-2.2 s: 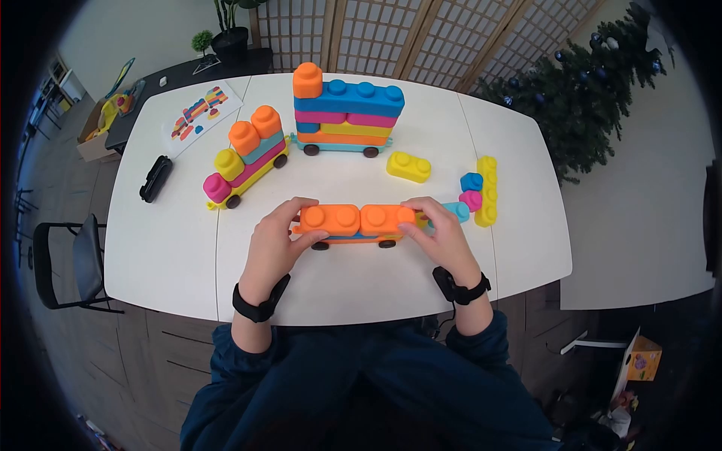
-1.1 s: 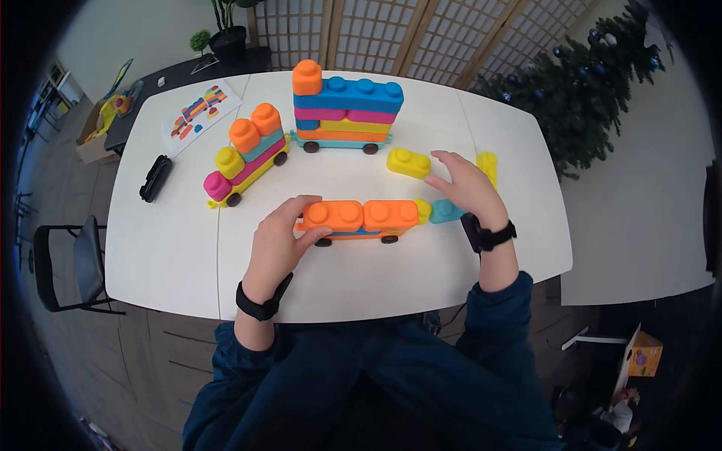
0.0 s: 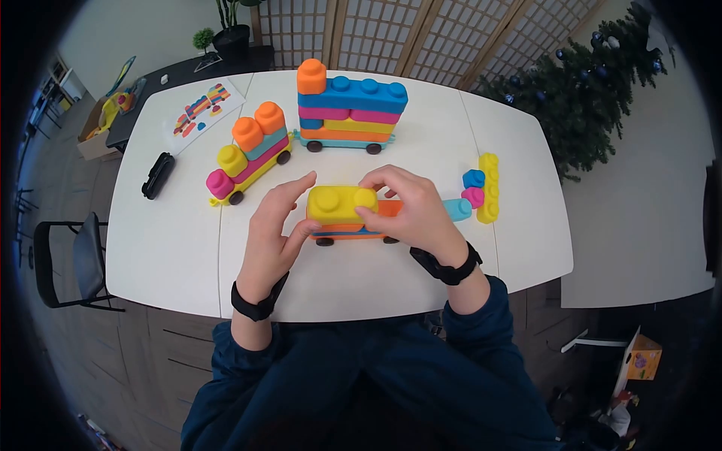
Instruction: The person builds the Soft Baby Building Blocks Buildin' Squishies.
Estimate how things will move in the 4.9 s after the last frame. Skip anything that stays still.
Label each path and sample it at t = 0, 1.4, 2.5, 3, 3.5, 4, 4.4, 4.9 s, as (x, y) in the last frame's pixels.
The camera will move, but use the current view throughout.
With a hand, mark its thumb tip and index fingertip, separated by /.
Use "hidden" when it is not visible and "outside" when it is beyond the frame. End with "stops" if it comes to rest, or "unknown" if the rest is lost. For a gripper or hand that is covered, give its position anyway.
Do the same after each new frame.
yellow single-stud block: hidden (423, 212) (386, 205) (385, 205) (393, 209) stops
blue single-stud block: (474, 178) (474, 178) (474, 178) (474, 178) (474, 178) (472, 178) (434, 191) (419, 205)
left hand: (324, 219)/(311, 171) (325, 215)/(314, 182) stops
right hand: (362, 205)/(368, 185) (422, 205)/(426, 189) (385, 210)/(382, 187) (383, 211)/(382, 186) (442, 182)/(448, 165) (473, 176)/(485, 174) (443, 192)/(442, 172) (418, 212)/(413, 189)

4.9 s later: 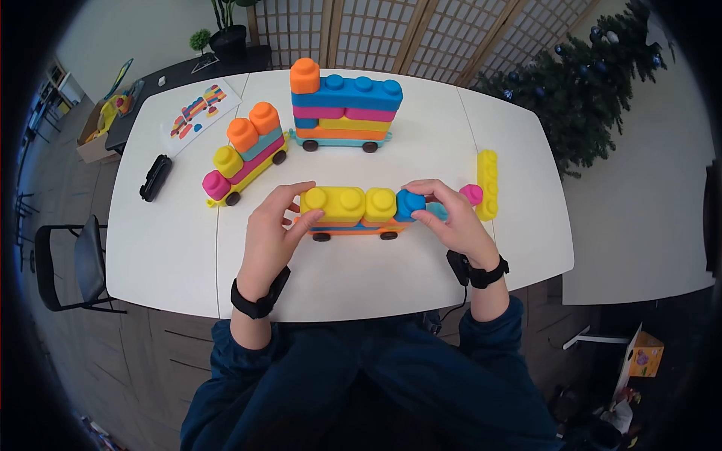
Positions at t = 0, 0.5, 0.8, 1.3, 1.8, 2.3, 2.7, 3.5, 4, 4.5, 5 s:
yellow two-stud block: (333, 204) (329, 205) (332, 206) (340, 205) (340, 220) stops
blue single-stud block: (410, 204) (409, 203) (405, 220) stops
long yellow four-stud block: (487, 184) (487, 184) (487, 184) (488, 181) (486, 134) (373, 189) (372, 193) (369, 196) stops
left hand: (322, 210)/(312, 183) (320, 209)/(312, 180) (323, 210)/(313, 181) (321, 210)/(313, 181) (315, 207)/(306, 169) (313, 198)/(303, 147) (310, 202)/(305, 163) (312, 206)/(306, 171) (319, 202)/(309, 166) (323, 203)/(311, 173) (321, 204)/(310, 172)
right hand: (414, 210)/(409, 187) (413, 209)/(408, 185) (435, 204)/(438, 174) (477, 204)/(499, 189) (493, 185)/(505, 162) (430, 208)/(422, 173) (425, 207)/(416, 173) (418, 212)/(413, 182) (416, 211)/(411, 180) (435, 208)/(432, 171) (463, 207)/(463, 194)

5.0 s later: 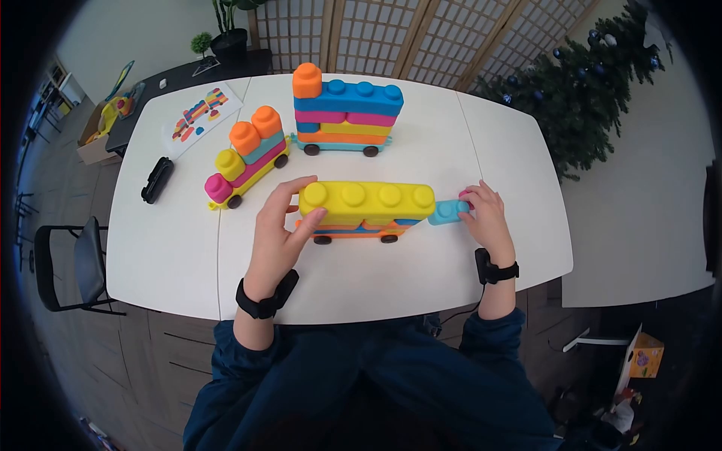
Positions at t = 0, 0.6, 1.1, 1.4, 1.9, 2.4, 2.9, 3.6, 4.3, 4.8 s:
orange wheeled block wagon: (357, 232) (356, 232) (357, 233) (357, 233) (358, 233) (358, 233) (360, 233) (358, 232) (435, 188) (431, 183)
yellow two-stud block: (341, 222) (341, 222) (341, 222) (341, 222) (341, 222) (341, 222) (341, 222) (342, 222) (431, 164) (426, 157)
yellow single-stud block: (379, 221) (379, 221) (379, 221) (379, 221) (379, 221) (379, 221) (379, 221) (381, 221) (458, 182) (453, 176)
blue single-stud block: (406, 222) (406, 222) (406, 222) (406, 222) (406, 222) (406, 222) (406, 222) (408, 221) (477, 197) (472, 191)
long yellow four-stud block: (367, 201) (361, 206) (363, 211) (364, 214) (368, 214) (368, 214) (369, 214) (368, 213) (455, 164) (450, 158)
light blue two-stud block: (449, 211) (387, 182) (376, 191) (376, 192) (376, 191) (376, 191) (376, 191) (374, 190) (472, 148) (467, 143)
pink single-stud block: (466, 196) (466, 196) (466, 196) (466, 196) (466, 196) (473, 190) (441, 198) (432, 195) (509, 181) (500, 171)
right hand: (462, 210)/(463, 197) (412, 179)/(413, 155) (389, 193)/(394, 168) (388, 196)/(396, 175) (477, 189)/(482, 169) (472, 196)/(475, 174) (428, 207)/(430, 171) (401, 231)/(400, 195) (458, 206)/(466, 188) (456, 201)/(466, 183)

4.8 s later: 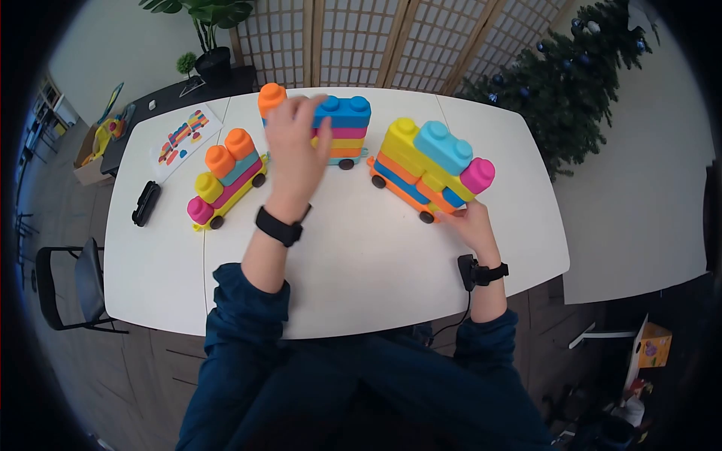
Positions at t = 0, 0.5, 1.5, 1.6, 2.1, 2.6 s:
left hand: (328, 124)/(327, 94) (317, 128)/(316, 96) (200, 189)/(181, 149) (155, 213)/(143, 192) (110, 294)/(121, 301) (109, 286)/(117, 289)
right hand: (437, 209)/(446, 189) (435, 208)/(445, 188) (442, 214)/(464, 180) (467, 216)/(492, 189) (531, 273)/(539, 266) (538, 270)/(548, 262)

